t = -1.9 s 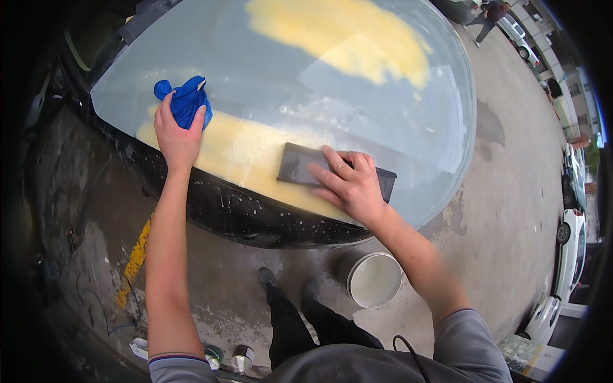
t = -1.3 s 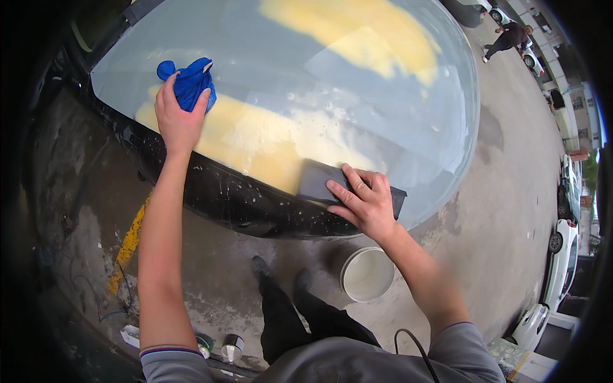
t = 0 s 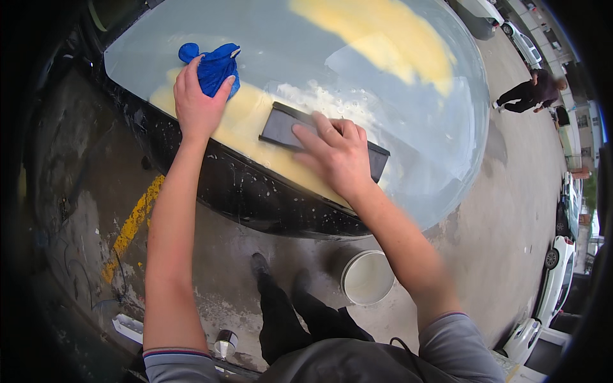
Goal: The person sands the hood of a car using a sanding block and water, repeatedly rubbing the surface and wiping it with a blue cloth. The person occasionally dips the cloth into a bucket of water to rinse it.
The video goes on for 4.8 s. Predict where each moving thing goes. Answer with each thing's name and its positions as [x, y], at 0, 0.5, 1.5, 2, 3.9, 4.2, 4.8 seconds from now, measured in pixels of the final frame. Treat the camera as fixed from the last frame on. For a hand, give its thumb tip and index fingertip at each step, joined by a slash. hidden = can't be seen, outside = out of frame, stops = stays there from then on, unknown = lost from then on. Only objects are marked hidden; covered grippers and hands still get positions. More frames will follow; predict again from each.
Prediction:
blue cloth: [216, 68] [216, 67] [366, 70] [265, 48] [195, 57] stops
black sanding block: [324, 142] [336, 183] [329, 175] [341, 174] [314, 122] [319, 164] [314, 143]
left hand: [230, 78]/[200, 55] [230, 79]/[199, 57] [357, 87]/[351, 58] [269, 59]/[255, 31] [204, 61]/[176, 49] stops
right hand: [302, 160]/[301, 130] [312, 191]/[307, 162] [306, 178]/[305, 151] [317, 186]/[315, 158] [295, 150]/[290, 119] [294, 173]/[290, 144] [296, 167]/[293, 135]

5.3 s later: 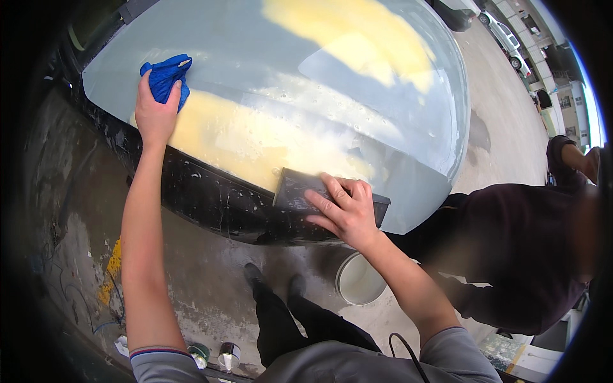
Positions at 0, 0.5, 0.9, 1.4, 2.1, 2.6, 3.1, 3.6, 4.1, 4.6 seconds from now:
black sanding block: [331, 199] [322, 154] [317, 140] [317, 163] [308, 147] [329, 192] [339, 185] [318, 140] [335, 164] [330, 200]
right hand: [308, 213]/[304, 185] [303, 181]/[299, 151] [294, 167]/[290, 138] [294, 180]/[290, 150] [286, 171]/[282, 142] [305, 204]/[301, 174] [314, 195]/[311, 167] [298, 168]/[293, 138] [316, 186]/[314, 157] [308, 212]/[302, 184]

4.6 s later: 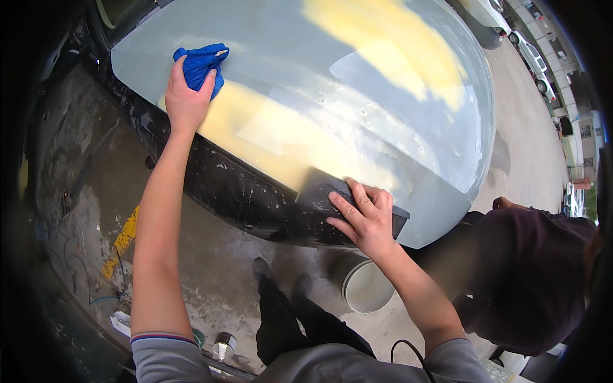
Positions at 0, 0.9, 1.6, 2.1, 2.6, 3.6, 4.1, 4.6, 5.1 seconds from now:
black sanding block: [352, 206] [317, 156] [329, 191] [310, 128] [308, 130] [338, 187] [316, 126] [324, 150] [330, 198]
right hand: [329, 215]/[328, 187] [298, 182]/[295, 150] [305, 196]/[301, 166] [290, 159]/[286, 126] [291, 161]/[287, 129] [316, 196]/[313, 167] [299, 156]/[294, 124] [302, 171]/[299, 140] [309, 208]/[302, 178]

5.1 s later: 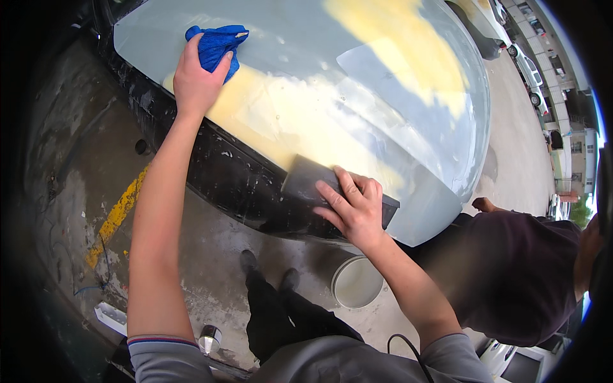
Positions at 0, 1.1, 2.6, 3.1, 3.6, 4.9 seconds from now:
blue cloth: [217, 46] [222, 46] [232, 42] [225, 38] stops
black sanding block: [340, 194] [335, 149] [309, 96] [296, 95] [308, 150] [328, 193]
right hand: [317, 203]/[315, 173] [316, 167]/[317, 136] [286, 119]/[285, 88] [275, 120]/[274, 89] [287, 163]/[284, 131] [307, 200]/[303, 170]

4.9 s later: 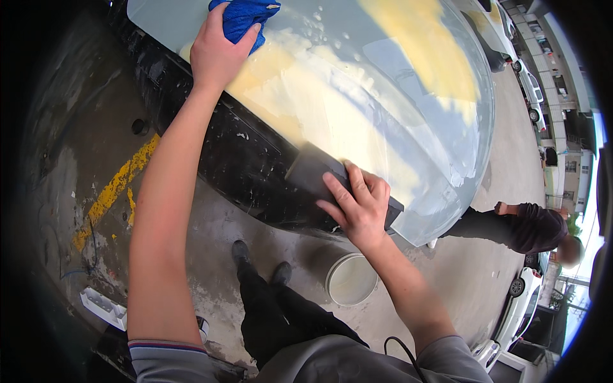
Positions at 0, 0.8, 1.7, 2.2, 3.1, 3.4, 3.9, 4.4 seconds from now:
blue cloth: [246, 16] [242, 19] [417, 249] [332, 269] [461, 297] [566, 72] outside [351, 76]
black sanding block: [345, 187] [324, 126] [379, 302] [326, 361] [340, 338] [331, 350] [315, 369] [313, 357]
left hand: [252, 26]/[220, 5] [252, 27]/[228, 5] [399, 258]/[418, 252] [327, 271]/[328, 265] [454, 296]/[459, 288] unknown
right hand: [320, 192]/[322, 161] [296, 141]/[298, 109] [392, 296]/[385, 290] [327, 359]/[320, 360] [355, 334]/[349, 329] [358, 313]/[352, 308] [331, 362]/[324, 358] [328, 354]/[321, 348]

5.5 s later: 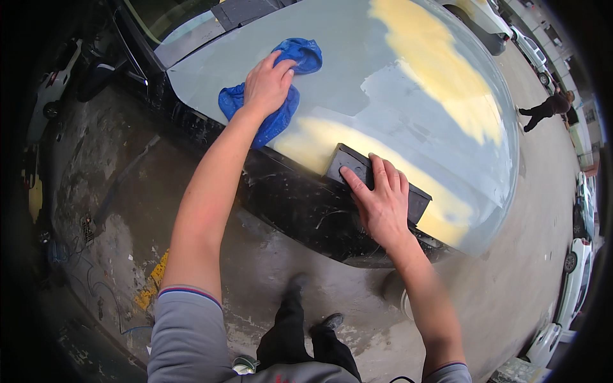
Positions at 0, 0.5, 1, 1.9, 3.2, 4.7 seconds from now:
blue cloth: [278, 91] [281, 70] [281, 59] [264, 64] [260, 68] [261, 69]
black sanding block: [378, 185] [361, 187] [330, 152] [324, 174] [342, 153] [350, 153]
left hand: [293, 77]/[295, 65] [293, 85]/[285, 72] [268, 54]/[257, 43] [260, 73]/[249, 56] [253, 76]/[244, 61] [252, 80]/[243, 64]
right hand: [361, 194]/[347, 170] [335, 191]/[325, 167] [307, 161]/[292, 142] [304, 172]/[288, 155] [316, 165]/[305, 137] [321, 169]/[308, 146]

